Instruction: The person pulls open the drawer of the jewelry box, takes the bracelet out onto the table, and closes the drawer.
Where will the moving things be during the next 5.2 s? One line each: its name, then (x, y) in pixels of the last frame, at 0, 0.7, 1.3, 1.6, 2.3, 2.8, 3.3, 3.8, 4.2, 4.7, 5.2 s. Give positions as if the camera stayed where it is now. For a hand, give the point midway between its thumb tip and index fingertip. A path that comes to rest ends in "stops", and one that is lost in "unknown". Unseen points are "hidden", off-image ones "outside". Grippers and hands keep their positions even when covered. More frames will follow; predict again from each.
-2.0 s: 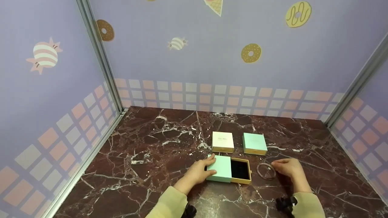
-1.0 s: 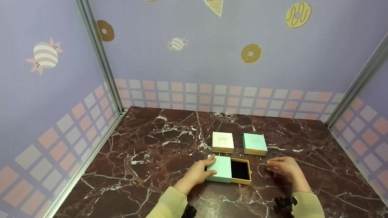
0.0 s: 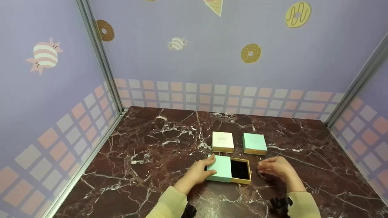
right hand: (256, 162) (251, 164) (248, 166) (247, 166) (246, 167) (245, 167) stops

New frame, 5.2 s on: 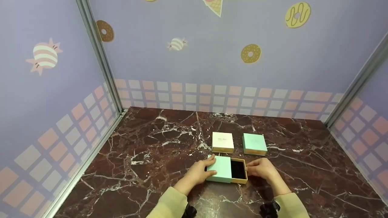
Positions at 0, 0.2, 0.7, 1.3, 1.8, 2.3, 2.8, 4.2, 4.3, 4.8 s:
right hand: (242, 167) (242, 166) (242, 166) (241, 166) (239, 166) (239, 166) (238, 165) (234, 165) stops

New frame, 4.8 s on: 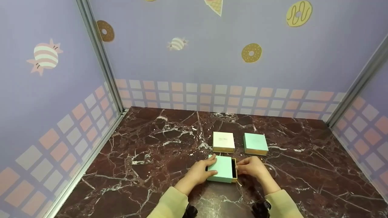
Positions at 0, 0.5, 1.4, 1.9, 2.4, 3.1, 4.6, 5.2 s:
right hand: (234, 165) (232, 165) (230, 164) (230, 164) (230, 164) (229, 164) (228, 154) (231, 157)

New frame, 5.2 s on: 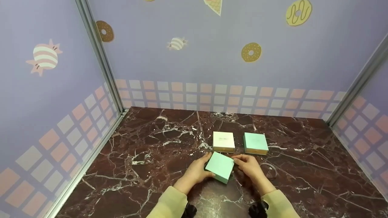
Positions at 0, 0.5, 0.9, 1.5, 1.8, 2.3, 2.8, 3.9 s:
mint green jewelry box with drawer: (219, 167) (220, 165) (220, 164) (219, 166) (219, 165) (219, 166) (215, 165) (195, 157)
left hand: (211, 161) (206, 158) (206, 158) (208, 158) (208, 158) (207, 158) (203, 157) (184, 150)
right hand: (231, 156) (231, 161) (229, 163) (228, 165) (227, 163) (227, 161) (223, 161) (203, 152)

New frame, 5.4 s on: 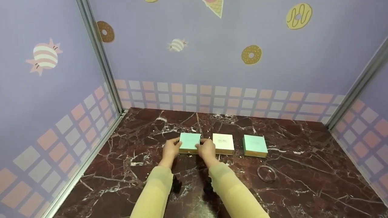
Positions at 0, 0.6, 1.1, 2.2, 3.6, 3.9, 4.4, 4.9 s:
cream jewelry box: (223, 144) (223, 144) (223, 144) (222, 144) (222, 146) (222, 150) (222, 156) (222, 164)
left hand: (179, 137) (178, 136) (177, 134) (212, 135) (212, 140) (211, 144) (210, 150) (210, 158)
right hand: (196, 139) (196, 139) (198, 136) (230, 135) (229, 142) (229, 145) (229, 152) (228, 160)

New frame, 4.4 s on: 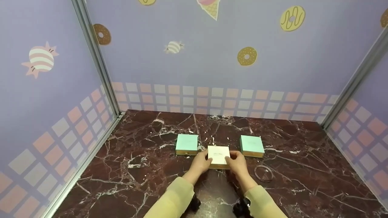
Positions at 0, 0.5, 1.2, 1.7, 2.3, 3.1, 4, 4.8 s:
cream jewelry box: (219, 157) (219, 165) (219, 170) (219, 171) (220, 174) (220, 176) (218, 174) (220, 172)
left hand: (208, 151) (207, 159) (207, 163) stops
right hand: (226, 152) (226, 160) (226, 165) (226, 165) (225, 163) (235, 166) (228, 172) (226, 166)

